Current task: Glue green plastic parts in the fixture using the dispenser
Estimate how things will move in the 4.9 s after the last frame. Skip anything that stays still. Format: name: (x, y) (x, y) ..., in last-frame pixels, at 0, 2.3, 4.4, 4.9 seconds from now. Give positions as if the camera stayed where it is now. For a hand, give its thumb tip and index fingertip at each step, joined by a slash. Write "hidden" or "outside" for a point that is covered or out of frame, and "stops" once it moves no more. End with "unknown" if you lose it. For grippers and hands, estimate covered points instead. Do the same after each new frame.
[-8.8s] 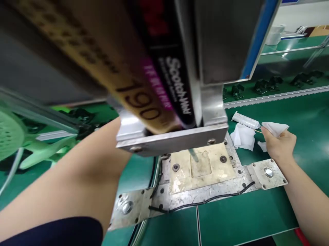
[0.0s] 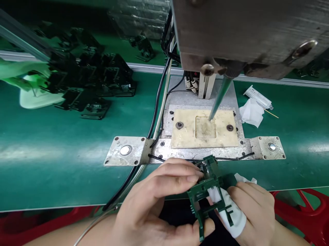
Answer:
green plastic part: hidden (156, 135) (206, 126) (206, 126)
white wiping cloth: (230, 212) (276, 112) (260, 128) (263, 115)
left hand: (203, 220)/(195, 186) (161, 120)/(173, 113) unknown
right hand: (228, 197)/(222, 215) (265, 107)/(263, 113) (255, 145)/(253, 138) (258, 123)/(253, 122)

